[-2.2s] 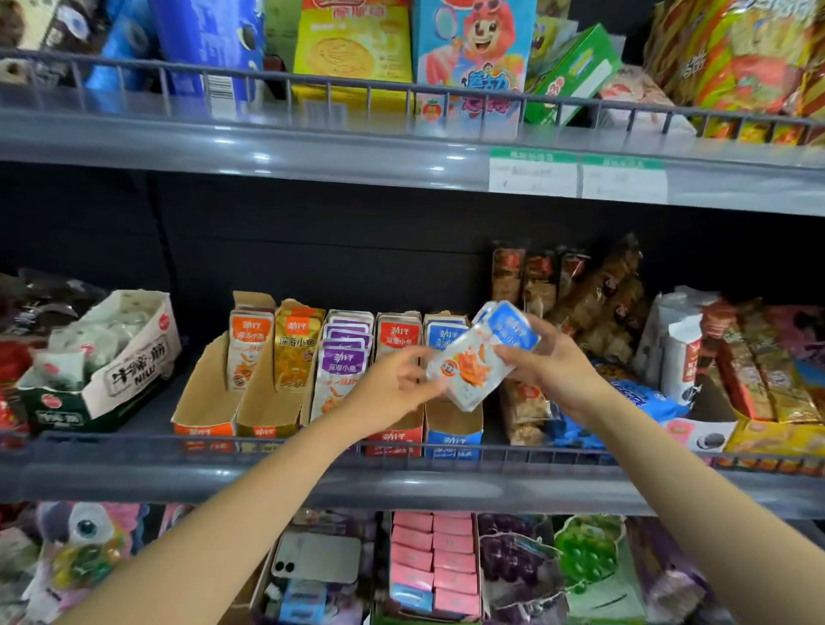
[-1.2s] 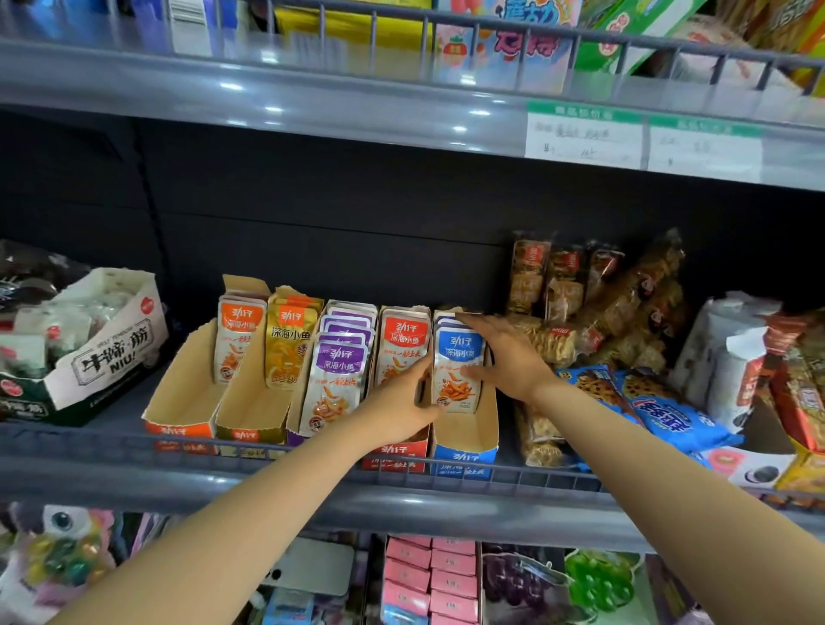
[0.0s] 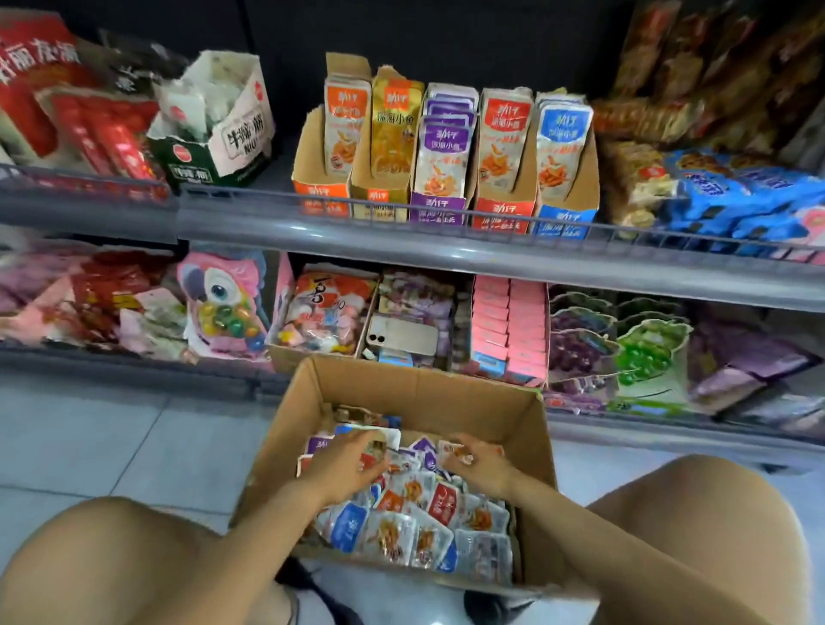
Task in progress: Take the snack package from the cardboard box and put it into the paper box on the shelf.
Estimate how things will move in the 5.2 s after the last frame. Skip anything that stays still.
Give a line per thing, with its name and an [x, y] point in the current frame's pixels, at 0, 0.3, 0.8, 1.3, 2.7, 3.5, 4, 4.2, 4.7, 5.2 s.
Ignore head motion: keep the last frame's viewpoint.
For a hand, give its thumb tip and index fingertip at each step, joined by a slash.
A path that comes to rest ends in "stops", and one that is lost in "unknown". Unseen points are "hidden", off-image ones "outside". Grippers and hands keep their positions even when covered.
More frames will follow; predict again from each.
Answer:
stack of purple-and-white snack packets: hidden hidden hidden [412, 458] [394, 397] [423, 415] [438, 380] [433, 362] [442, 263] [472, 111]
left hand: [392, 460]/[385, 428] [400, 461]/[392, 430] [410, 436]/[407, 441] [412, 429]/[410, 426] [397, 380]/[397, 373] [429, 384]/[436, 384] [446, 384]/[446, 382] [446, 381]/[449, 356] [442, 289]/[445, 256] [433, 108]/[424, 103]
right hand: [436, 456]/[441, 438] [425, 463]/[438, 450] [418, 449]/[423, 468] [414, 444]/[414, 451] [432, 370]/[419, 380] [417, 366]/[427, 363] [440, 324]/[437, 320] [436, 297]/[429, 293] [457, 201]/[445, 210] [473, 85]/[492, 38]

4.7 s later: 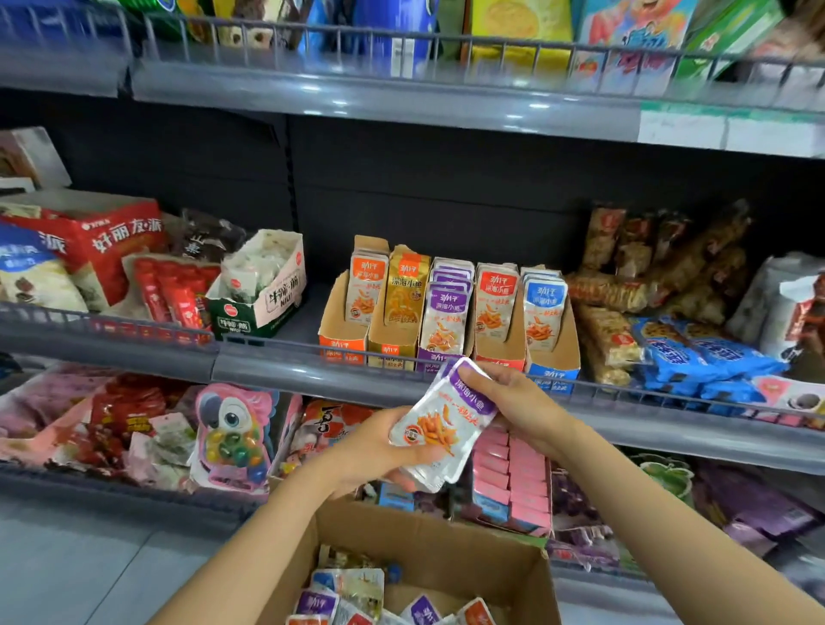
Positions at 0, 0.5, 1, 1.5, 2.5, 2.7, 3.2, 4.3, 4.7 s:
stack of purple-and-white snack packets: [445, 423] [468, 298] [449, 322] [445, 317] [444, 331] stops
stack of red-and-white snack packets: hidden hidden hidden hidden hidden hidden hidden outside [442, 603]
left hand: [445, 453]/[447, 422] [438, 297]/[430, 289] [433, 337]/[432, 296] [427, 341]/[432, 299] [432, 339]/[433, 294] [434, 336]/[436, 293] [413, 493]/[406, 446] outside [404, 559]/[400, 571]
right hand: [457, 372]/[447, 376] [469, 284]/[482, 250] [443, 314]/[446, 273] [439, 316]/[441, 264] [439, 322]/[446, 268] [443, 319]/[453, 271] [453, 491]/[458, 434] outside [461, 566]/[449, 579]

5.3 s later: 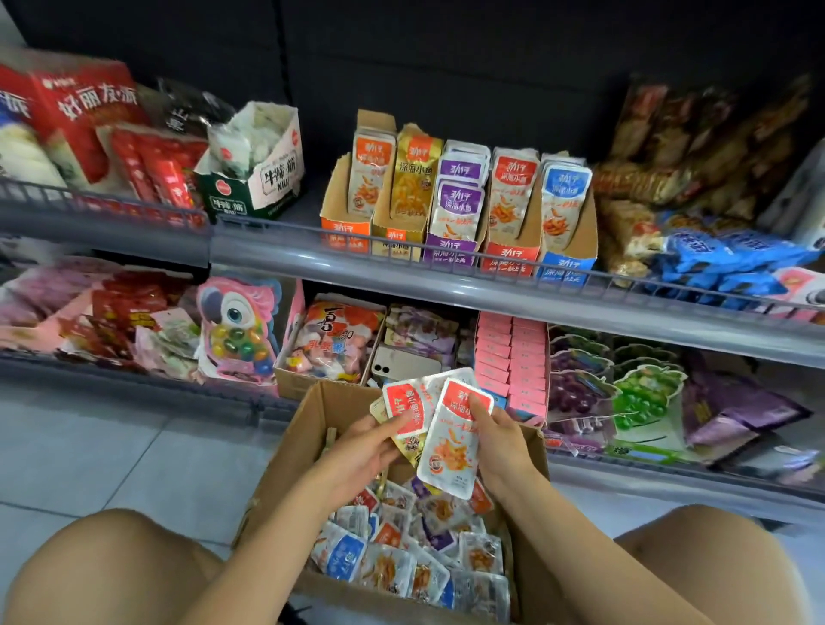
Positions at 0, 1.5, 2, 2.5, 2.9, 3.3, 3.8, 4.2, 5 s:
stack of red-and-white snack packets: [451, 436] [468, 319] [519, 245] [525, 169] [506, 204] [506, 203] [512, 196] stops
gold snack packet: [404, 436] [411, 341] [453, 268] [424, 207] [421, 221] [418, 218] [409, 171] [426, 149] [418, 196]
left hand: [409, 418]/[417, 414] [455, 334]/[448, 311] [504, 252]/[497, 224] [464, 164]/[451, 165] [453, 178]/[445, 174] [436, 165]/[430, 171] [401, 125]/[400, 123] [378, 138]/[383, 134] [387, 203]/[392, 177]
right hand: [467, 397]/[457, 408] [500, 272]/[480, 264] [538, 224]/[540, 184] [535, 155]/[545, 113] [513, 184]/[516, 148] [512, 182]/[521, 141] [439, 161]/[433, 164] [451, 116]/[451, 124] [411, 157]/[409, 146]

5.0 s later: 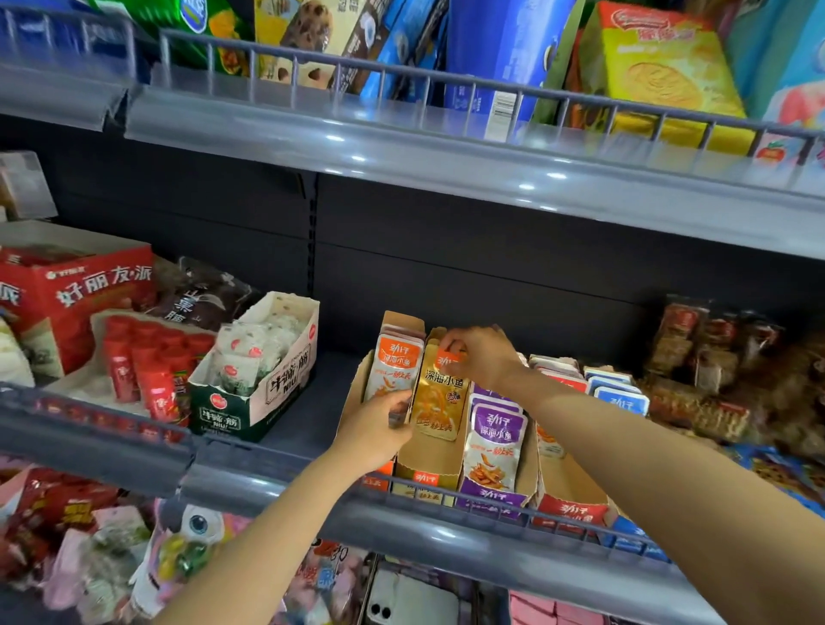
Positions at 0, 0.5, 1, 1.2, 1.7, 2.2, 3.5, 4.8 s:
orange-and-white snack packet: hidden hidden hidden hidden hidden hidden outside [421, 466]
purple-and-white snack packet: hidden hidden hidden hidden hidden outside outside [353, 497]
left hand: [413, 422]/[418, 387] [428, 425]/[417, 381] [445, 614]/[424, 523] outside outside outside outside [394, 498]/[378, 466]
right hand: [440, 363]/[438, 348] [449, 357]/[449, 334] [503, 577]/[492, 503] outside outside outside outside [456, 427]/[442, 409]

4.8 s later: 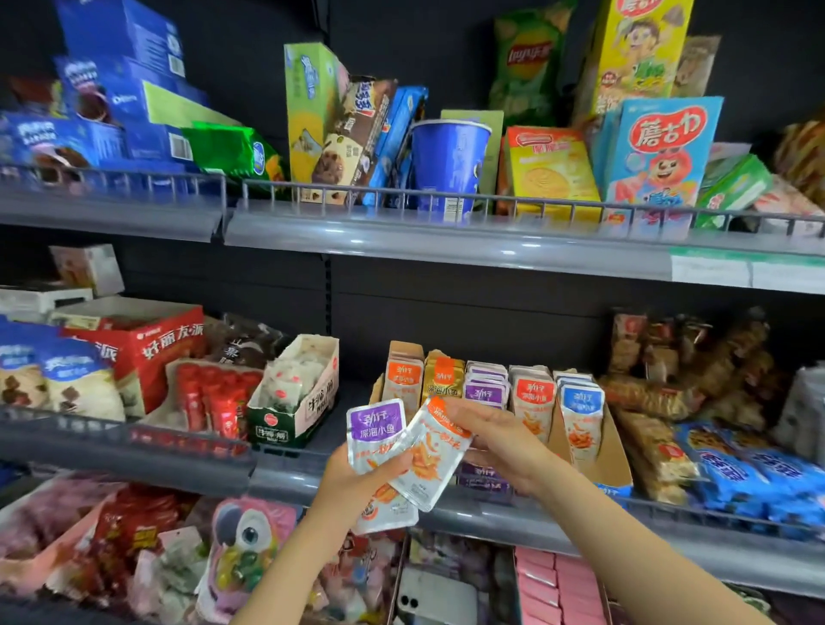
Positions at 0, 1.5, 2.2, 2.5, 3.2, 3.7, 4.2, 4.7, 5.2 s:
orange-and-white snack packet: [428, 452] [402, 394] [395, 393] stops
purple-and-white snack packet: [380, 465] [362, 426] [497, 405] [493, 418] [489, 427] [486, 435] stops
left hand: [408, 464]/[395, 446] [375, 430]/[370, 413] [468, 415]/[474, 416] [492, 464]/[473, 412] [490, 468]/[476, 419] outside/[460, 554] outside outside outside
right hand: [446, 412]/[437, 403] [399, 357]/[399, 348] [507, 386]/[509, 371] [497, 394]/[500, 374] [497, 425]/[505, 382] [522, 622]/[512, 555] outside outside outside

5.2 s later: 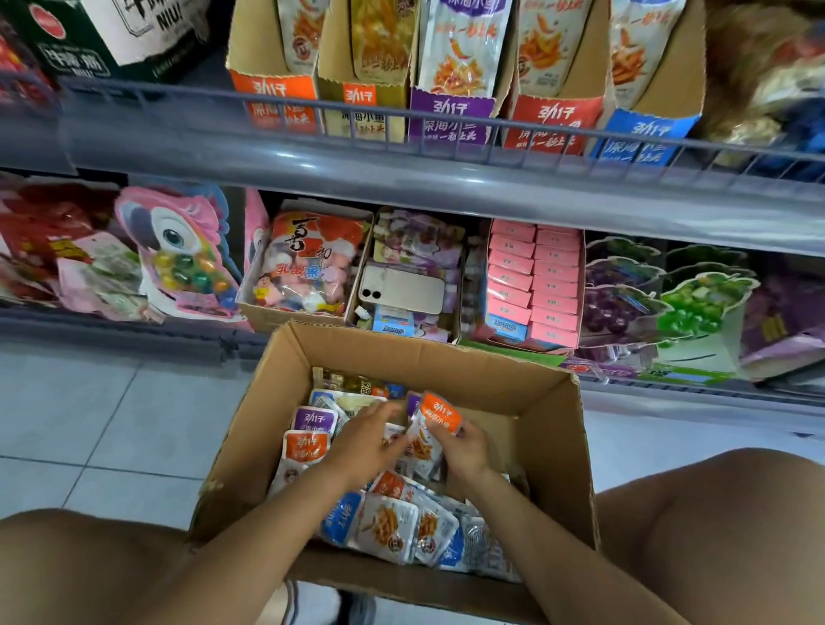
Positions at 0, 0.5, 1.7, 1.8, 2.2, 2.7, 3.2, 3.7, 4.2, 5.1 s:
orange-and-white snack packet: [429, 430] [438, 379] outside outside outside outside stops
purple-and-white snack packet: [411, 416] [409, 353] outside outside outside outside outside outside [463, 19] [467, 17]
left hand: [417, 431]/[409, 404] [434, 417]/[432, 402] [168, 6]/outside outside outside outside outside [451, 79]/[434, 1] [450, 84]/[432, 4] [382, 379]/[362, 331]
right hand: [428, 425]/[432, 425] [448, 352]/[463, 314] outside outside outside outside outside outside [480, 9]/outside [461, 381]/[460, 334]

